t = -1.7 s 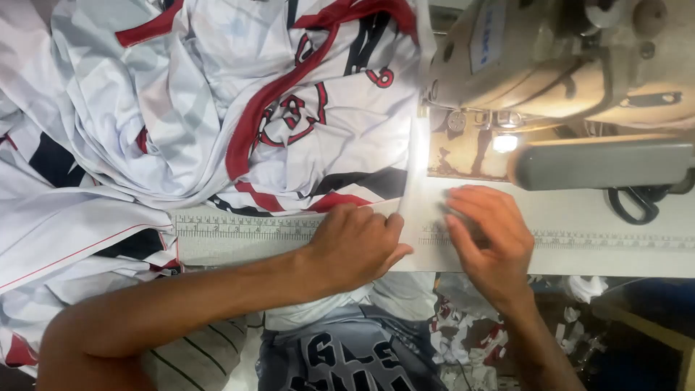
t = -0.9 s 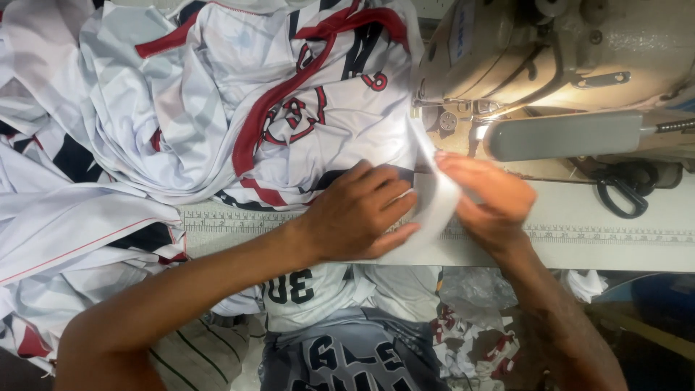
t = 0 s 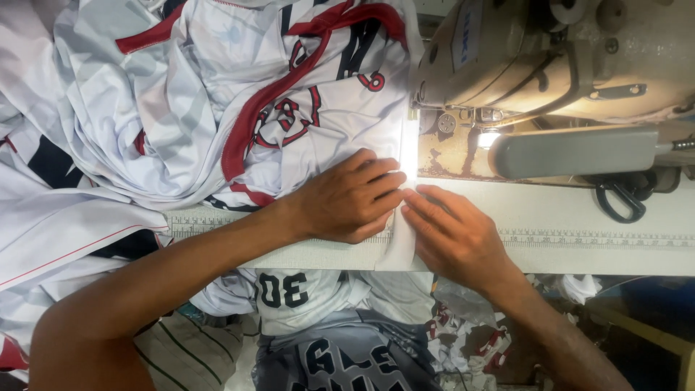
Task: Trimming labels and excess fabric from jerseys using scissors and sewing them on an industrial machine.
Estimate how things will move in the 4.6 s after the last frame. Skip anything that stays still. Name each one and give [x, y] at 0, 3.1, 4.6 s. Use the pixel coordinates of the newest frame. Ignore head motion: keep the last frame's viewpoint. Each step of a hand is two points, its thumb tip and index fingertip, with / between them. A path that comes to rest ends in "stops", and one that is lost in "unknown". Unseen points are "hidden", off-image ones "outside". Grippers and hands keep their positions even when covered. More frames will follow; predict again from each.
white jersey with red and black trim: [309, 119] [223, 128] [235, 143]
black-handled scissors: [617, 191] [608, 176] [433, 279]
left hand: [388, 204]/[392, 197] [347, 236]/[321, 190] [345, 241]/[307, 198]
right hand: [412, 228]/[402, 211] [606, 200]/[634, 157] [447, 322]/[435, 265]

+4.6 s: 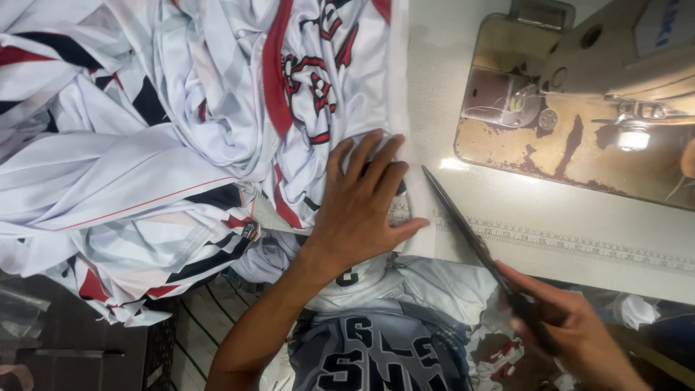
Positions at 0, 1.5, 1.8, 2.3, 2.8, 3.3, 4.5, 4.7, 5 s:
white jersey with red and black trim: [320, 109] [318, 127] [318, 127] [318, 127] [319, 89] [344, 121] [335, 114] stops
black-handled scissors: [500, 277] hidden [676, 217] outside [689, 204] [501, 321] [447, 284] [453, 279] [447, 263]
left hand: [428, 224]/[402, 173] [255, 319]/[251, 313] [352, 301]/[343, 266] [525, 26]/[520, 29] [432, 163]/[428, 119] [460, 222]/[455, 149] [447, 204]/[453, 140] [443, 219]/[465, 128] [445, 225]/[466, 128]

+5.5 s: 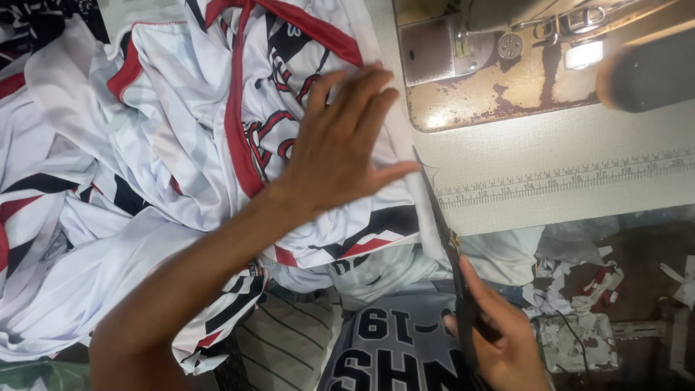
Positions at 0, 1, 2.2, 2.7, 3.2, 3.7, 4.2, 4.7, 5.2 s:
white jersey with red and black trim: [293, 141] [299, 156] [301, 162] [301, 159] [302, 162] [305, 161] stops
black-handled scissors: [456, 252] [447, 241] [443, 231] [451, 237] [441, 223] [446, 222] [428, 205] [423, 194] [422, 192]
left hand: [424, 180]/[396, 98] [431, 208]/[387, 127] [422, 183]/[383, 128] [413, 179]/[386, 111] [419, 178]/[382, 131] stops
right hand: [447, 326]/[463, 260] [435, 317]/[456, 252] [434, 306]/[454, 244] [446, 314]/[466, 248] [433, 297]/[453, 235] [440, 296]/[461, 234] [422, 284]/[443, 220] [416, 276]/[440, 215] [419, 278]/[439, 213]

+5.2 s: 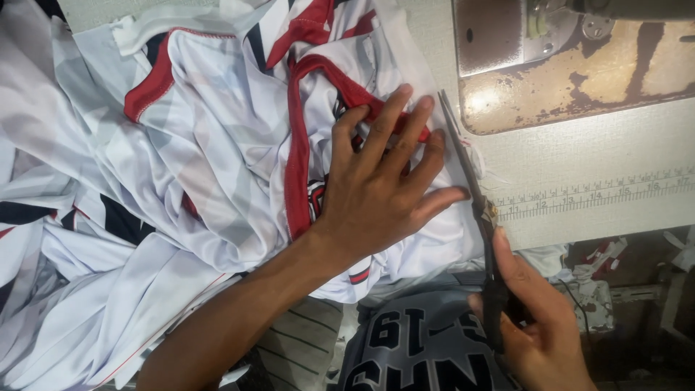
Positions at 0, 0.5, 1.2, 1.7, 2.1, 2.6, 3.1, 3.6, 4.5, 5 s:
white jersey with red and black trim: [331, 163] [331, 165] [331, 169] [385, 231] [381, 292] [371, 255] [420, 288] [460, 274] outside outside
black-handled scissors: [489, 219] [491, 220] [534, 225] outside outside outside stops
left hand: [473, 191]/[435, 139] [475, 192]/[437, 146] [475, 196]/[441, 138] [451, 100]/[438, 53] [448, 353]/[455, 313] [346, 264]/[337, 217] [358, 234]/[317, 187] [380, 206]/[381, 184] unknown
right hand: [473, 307]/[495, 231] [466, 296]/[497, 226] [514, 295]/[550, 231] outside outside [508, 231]/[500, 222] [667, 249]/[691, 261] outside [656, 268]/outside outside

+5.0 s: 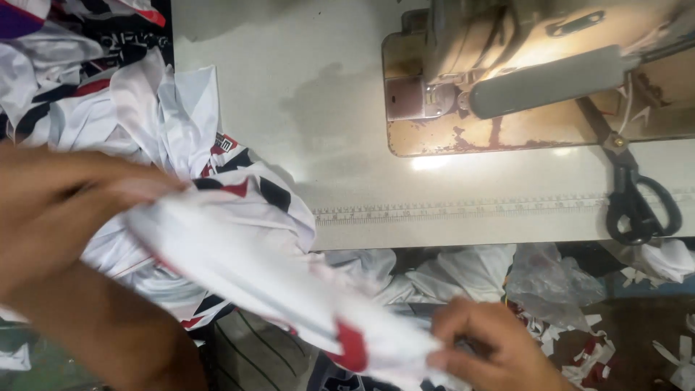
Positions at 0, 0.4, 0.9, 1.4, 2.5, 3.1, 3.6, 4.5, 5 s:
white jersey with red and black trim: [266, 261] [325, 205] [323, 192] [324, 196] [312, 186] [308, 181] [313, 192] [314, 207] [326, 217]
black-handled scissors: [622, 161] [622, 161] [622, 161] [630, 168] [437, 247] [433, 247] [425, 236] [605, 158] [605, 158]
left hand: [157, 178]/[187, 178] [341, 126]/[349, 104] [396, 194]/[375, 166] [402, 205]/[377, 168] [405, 215]/[364, 144] [410, 215]/[364, 144] [409, 221]/[368, 147] [358, 116]/[347, 118] [327, 127]/[339, 115]
right hand: [427, 344]/[437, 335] [427, 248]/[424, 233] [563, 224]/[571, 207] [643, 209]/[640, 198] [444, 314]/[448, 256] [432, 318]/[445, 262] [421, 298]/[439, 245] [393, 219]/[413, 177] [435, 201]/[424, 186]

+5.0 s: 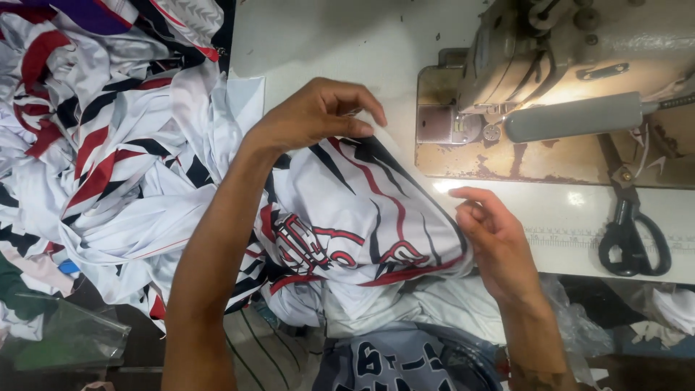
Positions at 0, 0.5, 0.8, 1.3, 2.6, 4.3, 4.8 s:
white jersey with red and black trim: [358, 217] [367, 225] [363, 229] [370, 231] [379, 213] [373, 194] [374, 202]
left hand: [375, 134]/[386, 125] [393, 153]/[399, 148] [390, 176]/[386, 172] [452, 182]/[451, 187] [448, 193]/[466, 183] [445, 152]/[462, 132] [449, 150]/[462, 136]
right hand: [461, 215]/[450, 202] [441, 221]/[451, 200] [452, 218]/[456, 211] [428, 282]/[418, 278] [495, 186]/[471, 170] unknown

